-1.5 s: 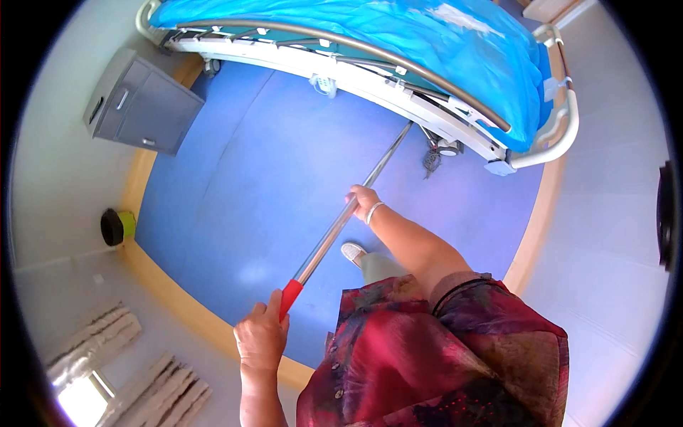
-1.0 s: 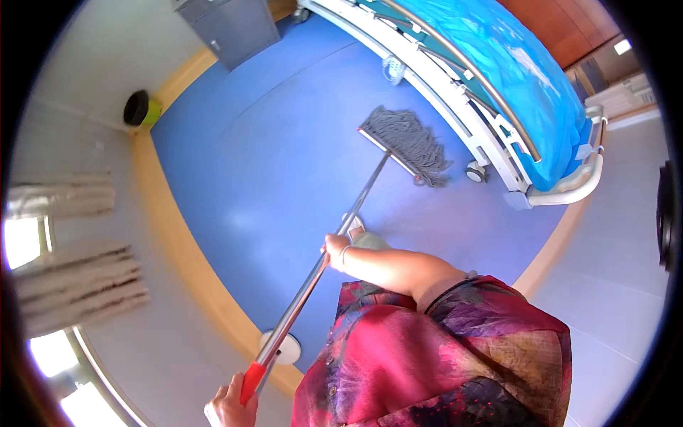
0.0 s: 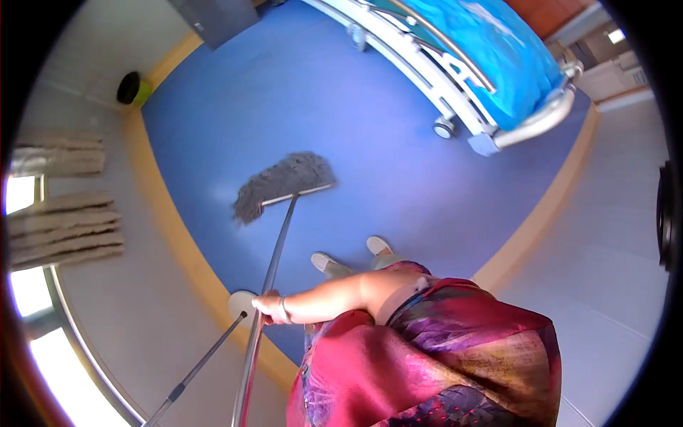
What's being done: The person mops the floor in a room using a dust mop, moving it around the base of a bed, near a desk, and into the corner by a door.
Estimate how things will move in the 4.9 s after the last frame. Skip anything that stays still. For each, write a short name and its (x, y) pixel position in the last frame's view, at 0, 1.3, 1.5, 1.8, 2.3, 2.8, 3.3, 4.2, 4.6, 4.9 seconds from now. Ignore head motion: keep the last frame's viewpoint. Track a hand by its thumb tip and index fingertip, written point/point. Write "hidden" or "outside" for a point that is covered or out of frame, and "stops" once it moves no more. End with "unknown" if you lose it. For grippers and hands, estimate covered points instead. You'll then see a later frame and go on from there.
gray dust mop with metal pole and red grip: (276, 257) (347, 327) (310, 369) (314, 371) (418, 283) (506, 242) (466, 256) (515, 177) (530, 176) (510, 200)
left hand: outside outside outside outside outside (449, 310)/(459, 293) (383, 377)/(381, 364) (474, 246)/(468, 229) (496, 242)/(492, 222) (463, 303)/(459, 275)
right hand: (256, 301)/(261, 305) (340, 315)/(339, 314) (307, 363)/(309, 364) (306, 373)/(310, 374) (368, 286)/(369, 288) (479, 233)/(478, 234) (404, 261)/(401, 258) (476, 199)/(472, 200) (493, 191)/(492, 189) (466, 210)/(467, 215)

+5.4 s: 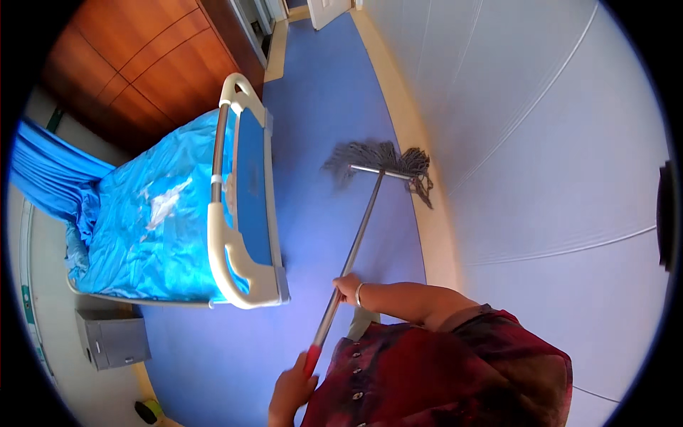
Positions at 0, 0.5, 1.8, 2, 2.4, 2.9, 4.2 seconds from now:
gray dust mop with metal pole and red grip: (357, 240) (359, 166) (321, 145) (336, 126) (352, 94) (308, 95) (309, 37)
left hand: (318, 377)/(306, 358) (341, 254)/(334, 243) (303, 236)/(292, 230) (291, 199)/(285, 192) (298, 119)/(293, 114) (280, 105)/(268, 114) (296, 45)/(290, 47)
right hand: (332, 283)/(335, 287) (341, 220)/(342, 225) (315, 192)/(317, 195) (330, 167)/(330, 170) (355, 127)/(354, 129) (303, 144)/(305, 146) (305, 59)/(307, 59)

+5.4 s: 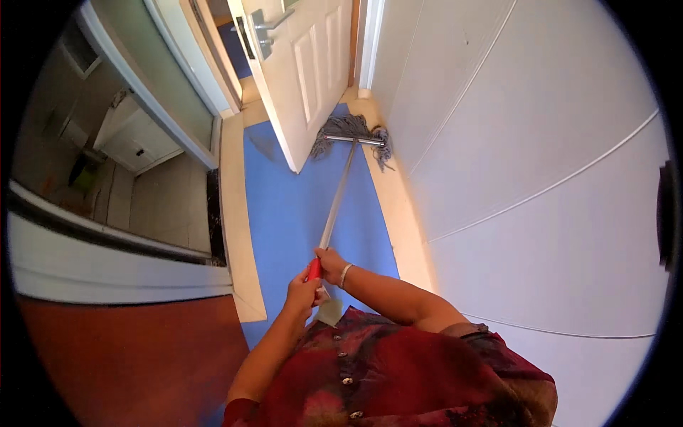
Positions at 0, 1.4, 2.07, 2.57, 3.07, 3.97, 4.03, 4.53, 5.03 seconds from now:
gray dust mop with metal pole and red grip: (337, 201) (348, 157) (355, 123) (341, 184) (310, 276) (270, 255) (271, 259) (382, 354) (469, 404)
left hand: (320, 280)/(317, 266) (322, 245)/(312, 226) (341, 205)/(330, 184) (315, 322)/(299, 300) outside (314, 417)/(297, 417) (304, 413)/(293, 416) outside (591, 381)/(592, 385)
right hand: (314, 248)/(314, 251) (332, 181)/(331, 186) (341, 147)/(341, 149) (324, 223)/(325, 227) (310, 327)/(311, 329) (293, 277)/(294, 277) (292, 277)/(294, 277) (355, 308)/(355, 309) (451, 361)/(451, 361)

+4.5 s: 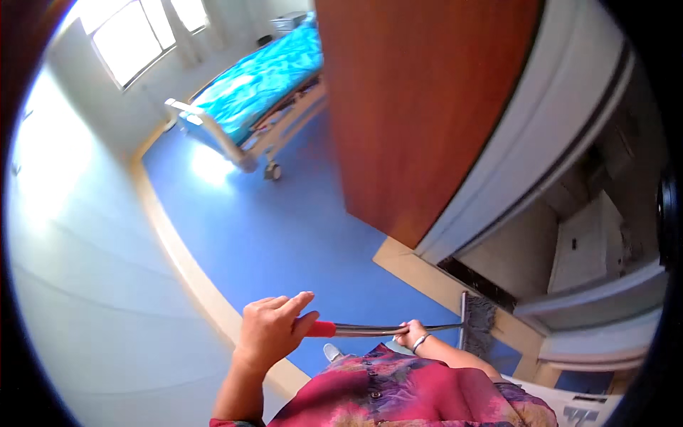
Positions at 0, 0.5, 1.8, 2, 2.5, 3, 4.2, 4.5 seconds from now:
gray dust mop with metal pole and red grip: (397, 330) (265, 342) (172, 236) (168, 218) (163, 191) (153, 167) (160, 148) (153, 157)
left hand: (311, 312)/(308, 299) outside (165, 285)/(162, 275) (157, 255)/(155, 248) (146, 222)/(146, 214) (137, 186)/(136, 180) (124, 176)/(126, 171) (117, 183)/(117, 181)
right hand: (404, 323)/(404, 322) (284, 344)/(285, 344) (186, 270)/(189, 271) (182, 247)/(184, 249) (175, 217)/(176, 218) (158, 195)/(159, 195) (167, 168)/(168, 168) (156, 180)/(156, 181)

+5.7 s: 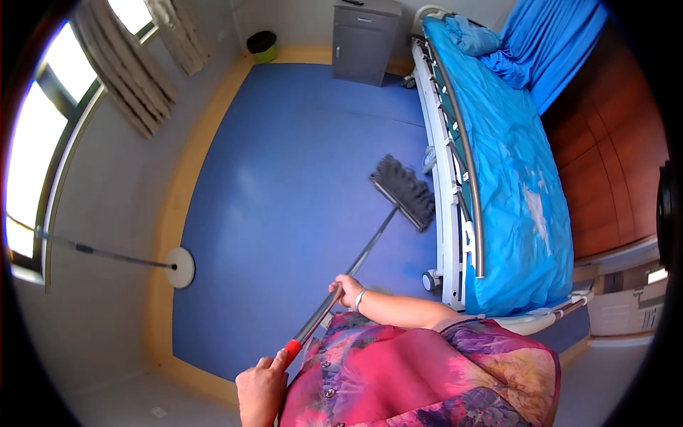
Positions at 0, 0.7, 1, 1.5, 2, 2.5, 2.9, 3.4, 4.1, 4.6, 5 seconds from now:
gray dust mop with metal pole and red grip: (356, 265) (297, 251) (263, 224) (309, 195) (380, 203) (325, 179) (262, 172) (298, 111) (301, 183) (323, 168) (288, 208)
left hand: (288, 371)/(285, 354) (225, 383)/(210, 366) (215, 361)/(211, 359) (237, 283)/(231, 265) (284, 217)/(287, 199) (211, 223)/(211, 203) (176, 257)/(173, 248) (258, 159)/(251, 146) (185, 212)/(194, 183) (250, 218)/(245, 197) (259, 212)/(248, 194)
right hand: (337, 277)/(337, 280) (273, 280)/(274, 281) (243, 261)/(245, 264) (306, 216)/(307, 219) (371, 216)/(371, 220) (307, 207)/(308, 208) (242, 208)/(243, 210) (277, 143)/(279, 146) (290, 190)/(291, 192) (314, 169)/(316, 170) (279, 212)/(280, 212)

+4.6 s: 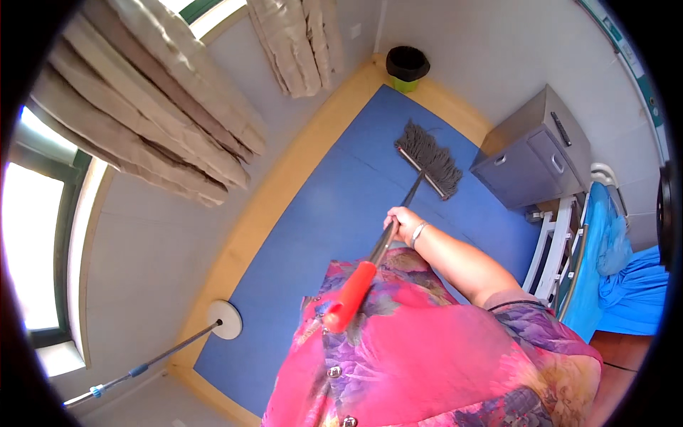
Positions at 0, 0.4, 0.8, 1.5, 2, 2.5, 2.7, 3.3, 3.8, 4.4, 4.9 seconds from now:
gray dust mop with metal pole and red grip: (397, 219) (346, 250) (365, 211) (391, 158) (357, 204) (315, 268) (315, 301) (326, 303) (336, 275) (328, 312) (333, 286)
left hand: (323, 328)/(326, 310) (332, 323)/(328, 304) (331, 332)/(323, 313) (334, 330)/(320, 310) (334, 327)/(317, 308) (341, 332)/(321, 315) (336, 355)/(312, 340) outside outside unknown
right hand: (387, 215)/(389, 216) (335, 251)/(336, 249) (358, 211)/(360, 210) (383, 146)/(386, 146) (350, 203)/(351, 202) (298, 286)/(296, 286) (303, 321)/(304, 323) (327, 315)/(331, 321) (346, 254)/(348, 257) (343, 318)/(342, 322) (346, 286)/(345, 287)

